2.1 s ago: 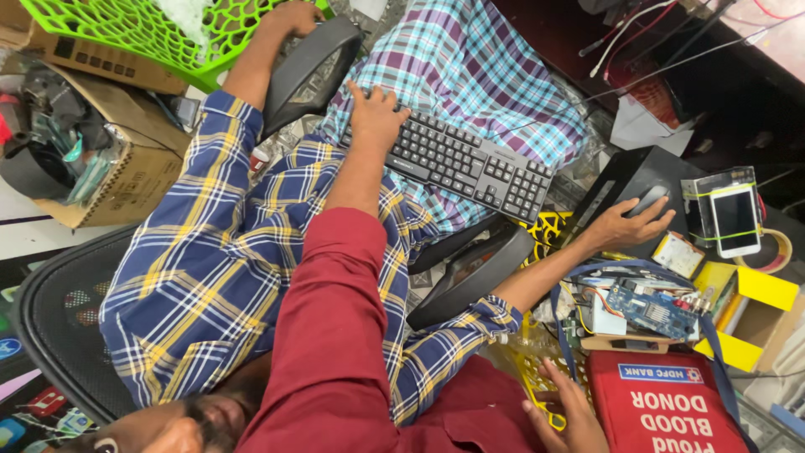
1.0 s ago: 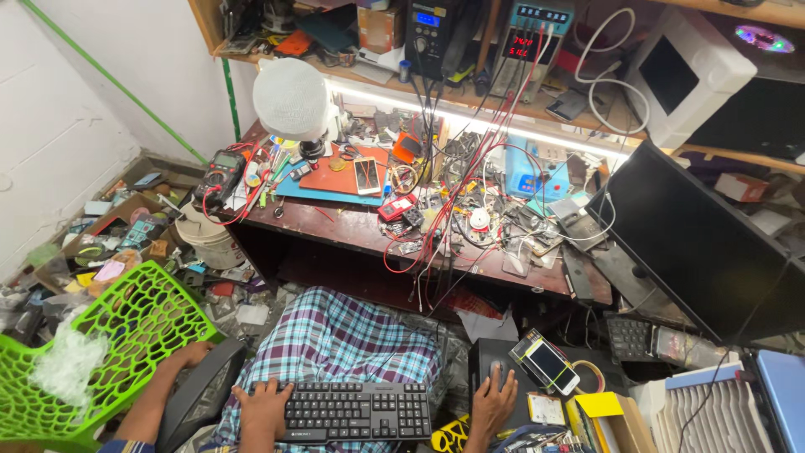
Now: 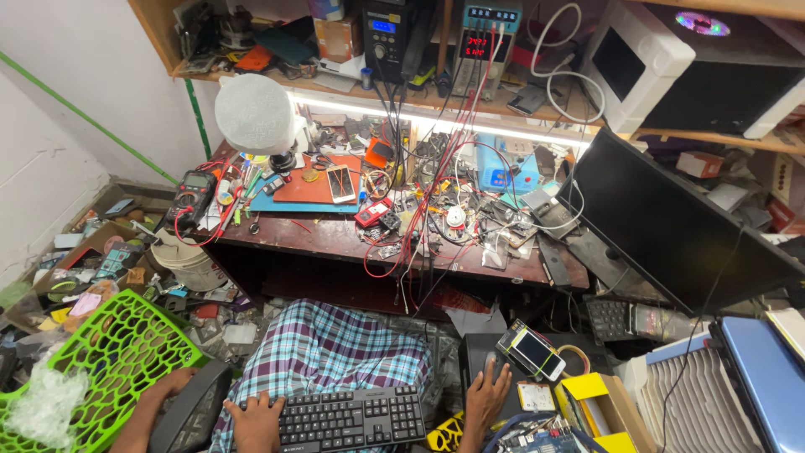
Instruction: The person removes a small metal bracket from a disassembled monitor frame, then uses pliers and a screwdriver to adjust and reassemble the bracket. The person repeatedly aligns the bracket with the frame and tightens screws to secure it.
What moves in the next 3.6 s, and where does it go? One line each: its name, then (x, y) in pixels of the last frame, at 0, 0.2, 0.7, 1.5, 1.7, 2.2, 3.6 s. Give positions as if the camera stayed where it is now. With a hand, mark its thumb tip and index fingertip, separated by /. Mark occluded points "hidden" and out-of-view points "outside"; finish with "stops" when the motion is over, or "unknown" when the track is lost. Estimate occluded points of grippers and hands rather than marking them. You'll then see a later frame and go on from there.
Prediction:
left hand: (277, 441)/(287, 396) (274, 439)/(286, 393) (273, 433)/(285, 389) (280, 418)/(284, 386) (355, 378)/(347, 349) (555, 377)/(564, 352) outside
right hand: (482, 352)/(499, 332) (483, 351)/(500, 331) (481, 347)/(501, 328) (478, 350)/(495, 327) (485, 350)/(500, 327) (509, 356)/(526, 332) outside

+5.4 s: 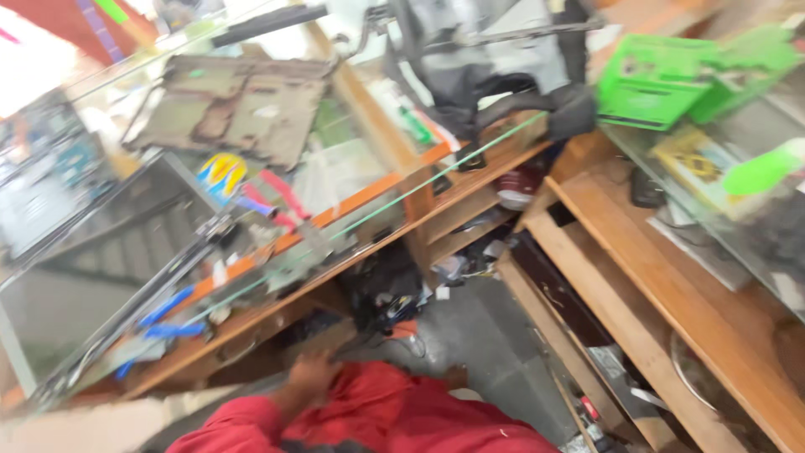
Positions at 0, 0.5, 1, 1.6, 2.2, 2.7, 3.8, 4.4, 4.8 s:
brass-coloured metal bracket: hidden hidden hidden hidden hidden hidden hidden (326, 324) (193, 435)
left hand: (322, 404)/(341, 365) (305, 388)/(294, 354) (275, 420)/(265, 402) (248, 396)/(234, 388) (309, 340)/(302, 314) (347, 335)/(348, 318) (366, 362)/(367, 360) (266, 382)/(269, 365) outside/(178, 415)

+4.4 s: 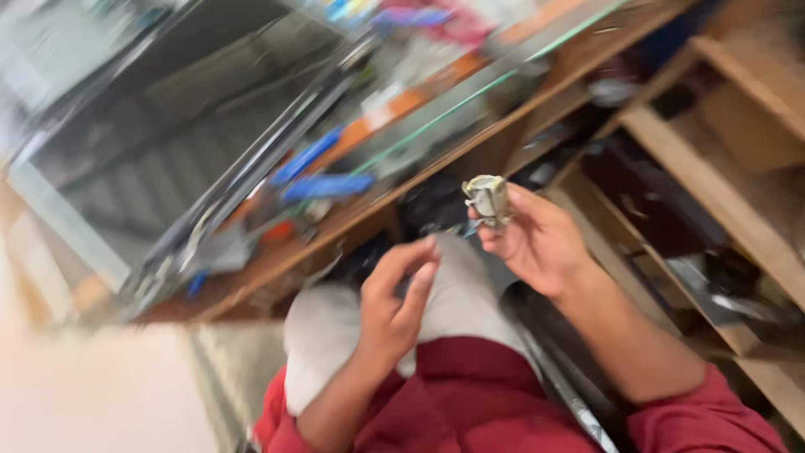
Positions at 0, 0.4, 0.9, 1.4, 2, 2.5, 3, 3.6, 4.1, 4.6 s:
brass-coloured metal bracket: (487, 200) (361, 334) (355, 344) (320, 287) (259, 246) hidden hidden hidden hidden hidden
small thin metal blade: hidden (378, 349) hidden hidden (364, 316) (366, 307) (371, 300) (354, 340) hidden hidden
left hand: (429, 271)/(430, 250) (341, 369)/(325, 315) (351, 366)/(332, 311) (321, 298)/(316, 284) (257, 249)/(243, 240) (258, 222)/(245, 219) (245, 230)/(234, 229) (345, 329)/(359, 317) (390, 317)/(390, 307) (322, 326)/(314, 308)
right hand: (516, 193)/(482, 190) (384, 348)/(368, 300) (370, 362)/(364, 361) (401, 299)/(398, 307) (363, 334)/(366, 326) (372, 318)/(365, 323) (373, 309)/(379, 312) (364, 343)/(365, 345) (403, 326)/(404, 301) (368, 296)/(367, 283)

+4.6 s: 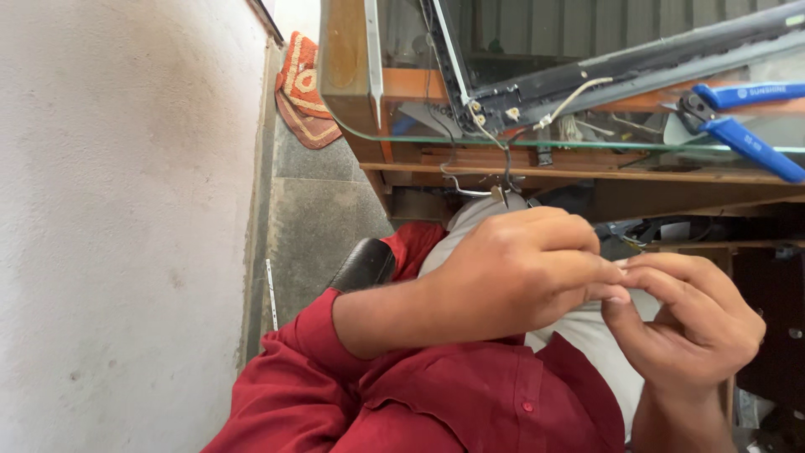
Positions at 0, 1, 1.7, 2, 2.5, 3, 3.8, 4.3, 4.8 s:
small thin metal blade: hidden (494, 115) (525, 138) (524, 141) (512, 122) (501, 144) (501, 147) (512, 169) (513, 175)
laptop screen in black frame: (579, 44) (566, 11) outside (570, 2) (563, 34) (541, 22) (530, 24) (525, 26) (521, 26)
left hand: (618, 297)/(625, 274) (447, 128)/(463, 94) (467, 115)/(459, 91) (482, 153)/(461, 129) (474, 147)/(462, 132) (475, 143)/(474, 118) (465, 136)/(472, 96) (478, 160)/(480, 100) (482, 153)/(481, 99)
right hand: (611, 277)/(629, 267) (524, 123)/(519, 114) (551, 148)/(538, 119) (542, 158)/(547, 130) (520, 157)/(527, 128) (509, 176)/(518, 155) (503, 181)/(515, 146) (530, 195)/(532, 174) (528, 205)/(529, 184)

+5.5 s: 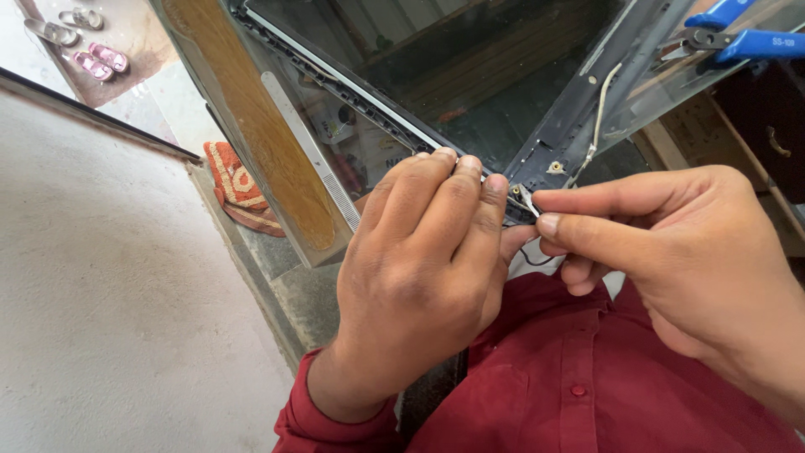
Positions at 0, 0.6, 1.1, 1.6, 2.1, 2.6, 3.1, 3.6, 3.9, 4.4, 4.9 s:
small thin metal blade: (530, 201) (526, 196) (517, 200) (525, 198) (523, 196) (518, 199) (507, 198) stops
laptop screen in black frame: (472, 63) (465, 67) (458, 65) (456, 68) (454, 59) (454, 62) (455, 60) (455, 65) (452, 68) stops
right hand: (566, 224)/(549, 202) (559, 217)/(544, 201) (551, 224)/(535, 204) (555, 220)/(542, 197) (553, 221)/(541, 198) (546, 221)/(534, 202) (536, 220)/(521, 201) (538, 218)/(521, 200) stops

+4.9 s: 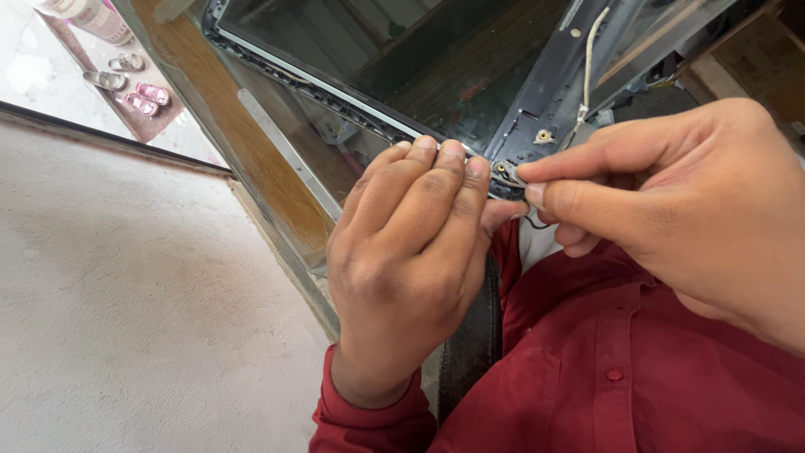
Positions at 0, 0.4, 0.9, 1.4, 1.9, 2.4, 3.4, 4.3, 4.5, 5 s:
small thin metal blade: (516, 175) (516, 174) (511, 173) (501, 175) (614, 26) outside hidden hidden hidden hidden
laptop screen in black frame: (421, 53) (425, 58) (421, 58) (415, 52) (428, 14) outside outside (457, 42) (456, 44) (450, 55)
blue-handled cutting pliers: outside outside outside outside outside outside hidden (592, 140) (586, 142) (598, 150)
left hand: (517, 194)/(482, 152) (514, 195)/(482, 155) (519, 195)/(481, 157) (511, 198)/(478, 156) (498, 203)/(460, 172) (483, 202)/(453, 166) (519, 201)/(473, 164) (514, 211)/(462, 175) (514, 201)/(463, 166) (513, 202)/(467, 169)
right hand: (548, 187)/(534, 168) (550, 182)/(537, 166) (548, 177)/(534, 162) (545, 188)/(530, 173) outside/(797, 20) outside unknown

